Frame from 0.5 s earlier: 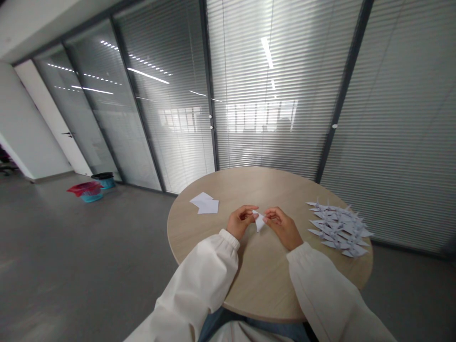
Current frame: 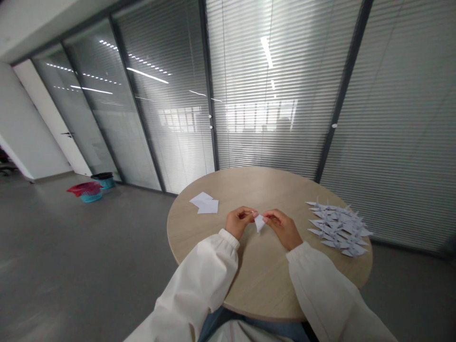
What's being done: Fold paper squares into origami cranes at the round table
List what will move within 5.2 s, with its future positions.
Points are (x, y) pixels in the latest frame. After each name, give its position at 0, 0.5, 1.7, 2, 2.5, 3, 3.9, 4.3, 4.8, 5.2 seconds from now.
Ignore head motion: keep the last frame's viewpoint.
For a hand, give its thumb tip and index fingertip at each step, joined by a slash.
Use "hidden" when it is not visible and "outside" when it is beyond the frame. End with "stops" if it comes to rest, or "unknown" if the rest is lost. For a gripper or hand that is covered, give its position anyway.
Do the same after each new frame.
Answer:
right hand: (265, 218)/(263, 218) (265, 218)/(263, 217) (262, 222)/(261, 227) (262, 223)/(265, 232) (262, 225)/(265, 236) (260, 226)/(261, 234) (262, 224)/(260, 212) (263, 224)/(263, 212) (264, 219)/(268, 224) (268, 216)/(267, 222)

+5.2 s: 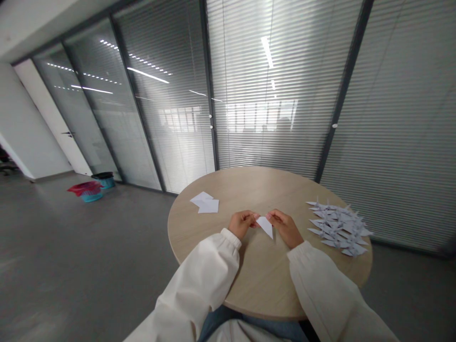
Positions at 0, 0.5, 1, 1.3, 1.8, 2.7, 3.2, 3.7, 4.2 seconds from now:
white origami paper with a printed side: (265, 225) (262, 219) (260, 215) (259, 213) (258, 211) (260, 209) (257, 213) (259, 218) (263, 216)
left hand: (260, 214)/(260, 220) (258, 212)/(257, 216) (255, 210)/(254, 213) (255, 208)/(254, 212) (253, 207)/(252, 210) (257, 211)/(253, 208) (258, 216)/(257, 207) (258, 214)/(254, 216) (261, 220)/(256, 206)

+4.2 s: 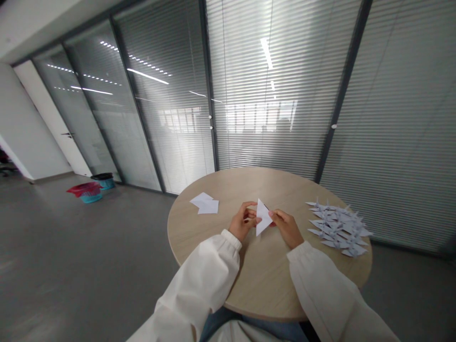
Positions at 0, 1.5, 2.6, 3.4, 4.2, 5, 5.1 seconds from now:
right hand: (270, 213)/(268, 220) (263, 220)/(260, 216) (268, 215)/(267, 217) stops

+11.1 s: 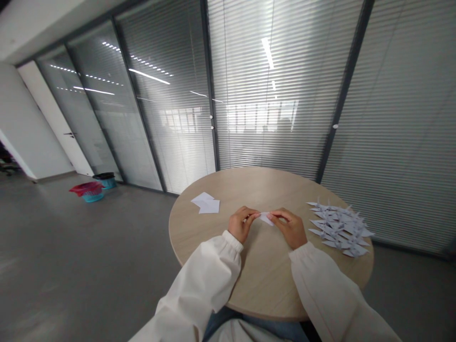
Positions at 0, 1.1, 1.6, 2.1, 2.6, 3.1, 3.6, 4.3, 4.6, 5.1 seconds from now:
white origami paper with a printed side: (265, 219) (261, 227) (257, 223) (257, 221) (264, 220) (261, 223) (258, 213) (256, 213) (257, 214) (261, 218)
left hand: (259, 215)/(260, 216) (261, 217)/(258, 222) (257, 213)/(254, 219) (257, 210)/(256, 217) (260, 214)/(263, 211) (262, 217)/(262, 216) (258, 210)/(254, 214) (254, 208)/(252, 208) (253, 210)/(253, 206) (268, 230)/(263, 210)
right hand: (270, 216)/(269, 216) (261, 225)/(260, 227) (262, 225)/(261, 230) (267, 218)/(269, 227) (270, 214)/(274, 224) (269, 214)/(273, 224) (268, 213)/(266, 222) (264, 216)/(264, 223) (266, 217)/(265, 223) (264, 221)/(271, 228)

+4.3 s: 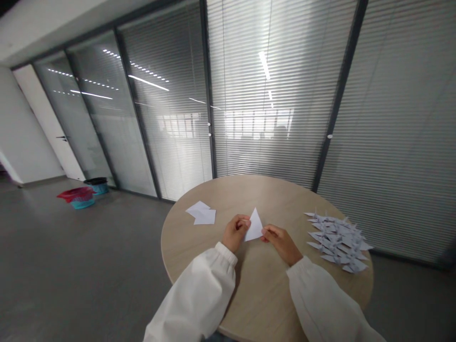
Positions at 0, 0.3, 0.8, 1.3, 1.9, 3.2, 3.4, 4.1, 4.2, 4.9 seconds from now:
white origami paper with a printed side: (254, 227) (256, 228) (259, 232) (254, 234) (255, 234) (264, 234) stops
left hand: (252, 222)/(250, 222) (252, 224)/(251, 219) (267, 246)/(262, 223) (255, 228)/(257, 230) (257, 234)/(257, 233) (264, 237)/(261, 233) (265, 238)/(261, 233) (264, 237)/(258, 233) stops
right hand: (263, 230)/(263, 238) (265, 232)/(264, 238) (263, 236)/(270, 244) (266, 236)/(266, 229) (261, 245)/(258, 239) (266, 233)/(269, 222) (266, 233)/(267, 228) (266, 232)/(269, 230) stops

